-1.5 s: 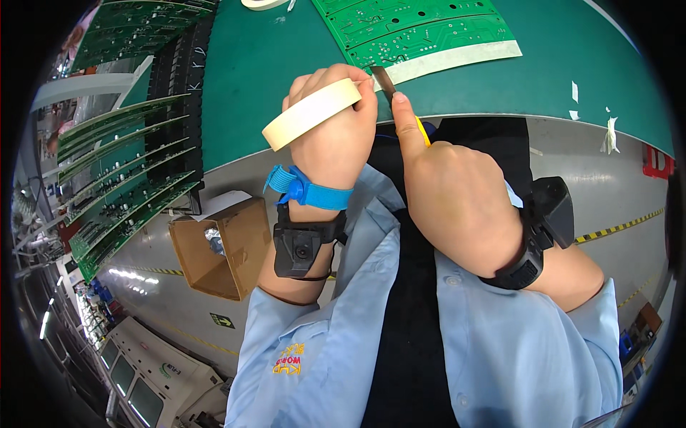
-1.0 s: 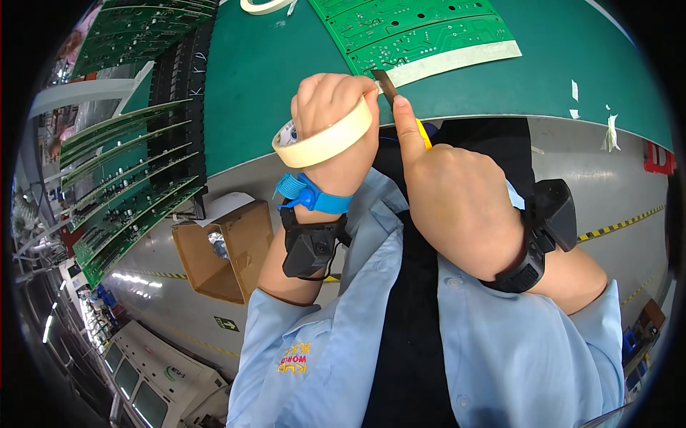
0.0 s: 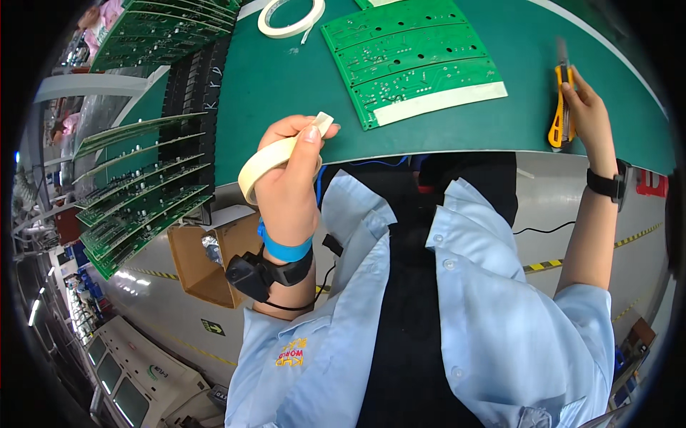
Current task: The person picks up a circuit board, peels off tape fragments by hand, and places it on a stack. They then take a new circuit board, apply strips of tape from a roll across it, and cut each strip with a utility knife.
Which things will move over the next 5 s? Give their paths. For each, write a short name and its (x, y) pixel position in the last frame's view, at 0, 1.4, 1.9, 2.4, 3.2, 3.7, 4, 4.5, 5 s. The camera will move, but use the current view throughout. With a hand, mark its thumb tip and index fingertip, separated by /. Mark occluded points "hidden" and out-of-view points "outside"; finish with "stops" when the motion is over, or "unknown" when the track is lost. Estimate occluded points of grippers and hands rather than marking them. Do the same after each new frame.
wide masking tape roll: (277, 171) (288, 108) (266, 139) (281, 129) (276, 125) (275, 123) (279, 121) stops
left hand: (311, 131)/(312, 120) (389, 167)/(255, 40) (325, 84)/(319, 89) (345, 92)/(326, 106) (342, 89)/(323, 104) stops
right hand: (561, 80)/(566, 67) (549, 92)/(557, 102) (522, 57)/(531, 71) (481, 51)/(492, 59) (483, 53)/(492, 60) (481, 56)/(492, 62) (481, 54)/(493, 61) stops

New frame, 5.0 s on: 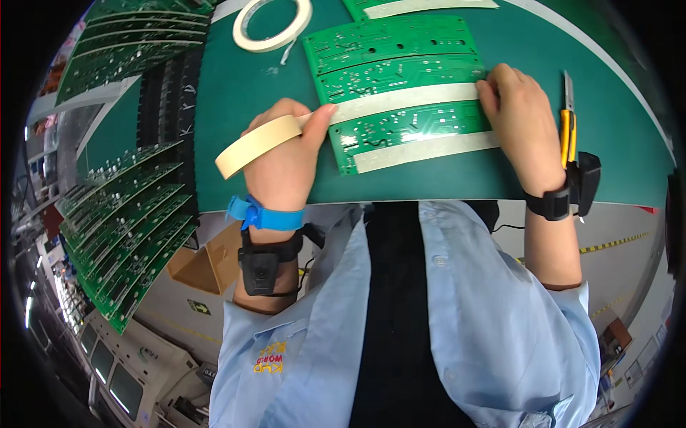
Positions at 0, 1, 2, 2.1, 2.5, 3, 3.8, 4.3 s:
wide masking tape roll: (258, 147) (262, 147) (276, 147) (275, 147) (265, 144) (273, 143) stops
yellow utility knife: (568, 126) (568, 126) (568, 126) (568, 126) (568, 126) (568, 126) (555, 139) (378, 182)
left hand: (329, 113)/(304, 126) (327, 112)/(305, 126) (333, 112)/(314, 119) (332, 112)/(314, 119) (334, 113)/(322, 121) (331, 109)/(319, 105) (331, 113)/(323, 115) (331, 108)/(322, 102)
right hand: (484, 82)/(498, 88) (492, 112)/(507, 86) (356, 160)/(369, 102) (356, 159)/(368, 102) (364, 157)/(369, 103) (356, 149)/(352, 108) (541, 126)/(557, 107) (364, 173)/(361, 109)

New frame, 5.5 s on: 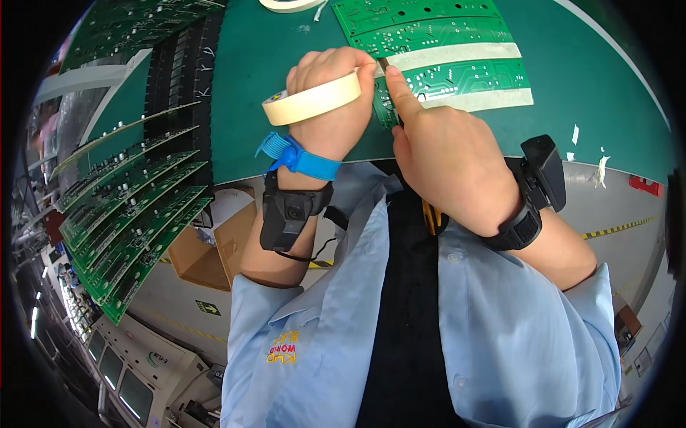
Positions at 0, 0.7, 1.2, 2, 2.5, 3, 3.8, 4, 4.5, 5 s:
yellow utility knife: (413, 141) (414, 136) (407, 133) stops
right hand: (405, 132)/(398, 74) (414, 139)/(411, 80) (407, 138)/(403, 78) (403, 130)/(395, 69) (403, 131)/(396, 70) (411, 139)/(406, 82) (406, 138)/(402, 82) (404, 140)/(400, 83) (400, 134)/(394, 73) (402, 131)/(393, 70)

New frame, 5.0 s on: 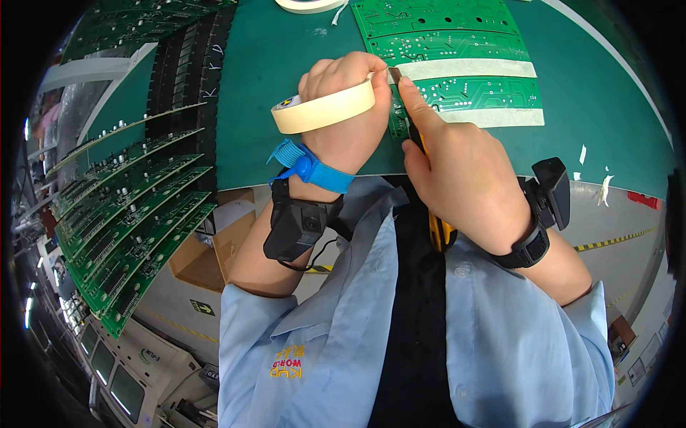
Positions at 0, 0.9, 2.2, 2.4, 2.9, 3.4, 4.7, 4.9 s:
wide masking tape roll: (323, 109) (309, 128) (317, 147) (320, 149) (371, 194) (399, 189) (332, 186) (278, 179)
yellow utility knife: (423, 149) (419, 154) (587, 119) stops
green circuit board: (450, 62) (450, 62) (450, 62) (450, 62) (450, 62) (450, 62) (463, 109) (470, 116)
left hand: (379, 75)/(376, 72) (379, 100)/(377, 96) (376, 112)/(375, 93) (384, 119)/(381, 100) (449, 180)/(450, 141) (473, 178)/(459, 107) (405, 185)/(395, 101) (347, 130)/(346, 90)
right hand: (416, 146)/(411, 82) (413, 147)/(410, 86) (448, 94)/(415, 70) (424, 81)/(389, 62) (465, 194)/(454, 134) (484, 157)/(490, 152) (554, 146)/(552, 153) (566, 145)/(562, 154)

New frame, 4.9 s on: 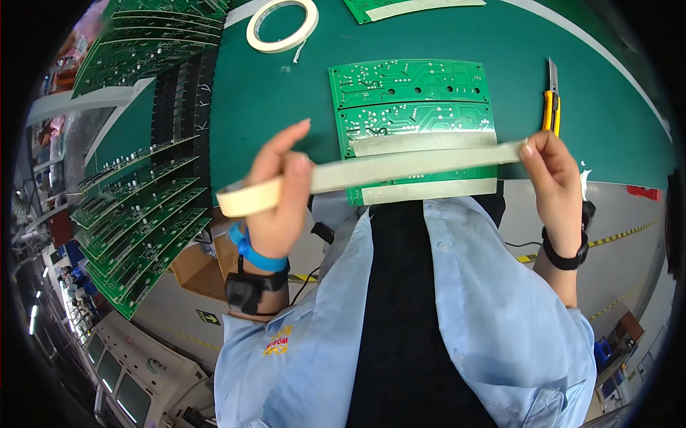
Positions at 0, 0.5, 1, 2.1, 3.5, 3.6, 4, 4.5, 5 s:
wide masking tape roll: (252, 198) (266, 132) (270, 142) (276, 147) (289, 140) (289, 140) (282, 132) (286, 146) (291, 146)
left hand: (302, 157)/(303, 122) (329, 97)/(310, 108) (328, 98)/(311, 105) (331, 103)/(314, 110) (340, 101)/(324, 108) (340, 101)/(325, 109) (344, 102)/(329, 111) (335, 103)/(323, 105) (338, 110)/(332, 112)
right hand: (523, 144)/(522, 153) (482, 92)/(489, 98) (480, 95)/(489, 107) (479, 91)/(497, 99) (387, 135)/(410, 88) (360, 142)/(379, 91) (364, 138)/(369, 91) (363, 138)/(359, 98) (533, 93)/(556, 72)

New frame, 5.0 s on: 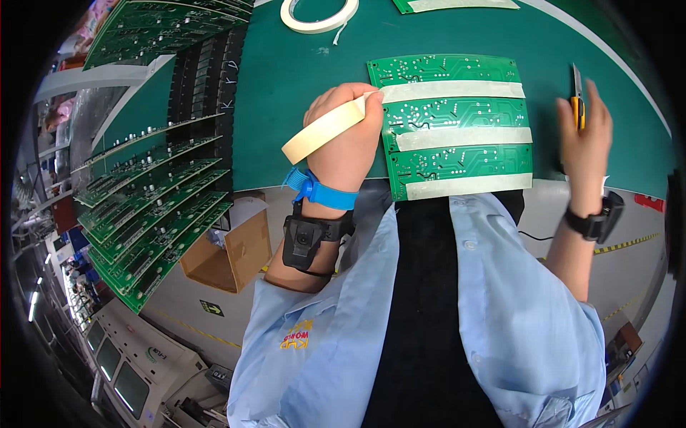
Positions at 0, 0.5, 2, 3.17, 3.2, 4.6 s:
wide masking tape roll: (324, 131) (330, 145) (326, 131) (322, 133) (321, 132) (287, 147)
yellow utility knife: (578, 110) (575, 125) (427, 154) (410, 160) (409, 161) (569, 119)
left hand: (375, 98)/(369, 99) (383, 103)/(375, 101) (382, 98)/(374, 97) (380, 105)/(382, 101) (381, 106)/(382, 101) (320, 105)/(311, 84)
right hand: (561, 98)/(582, 80) (574, 110)/(581, 112) (420, 150)/(420, 100) (408, 156)/(413, 105) (408, 156)/(413, 104) (571, 99)/(575, 87)

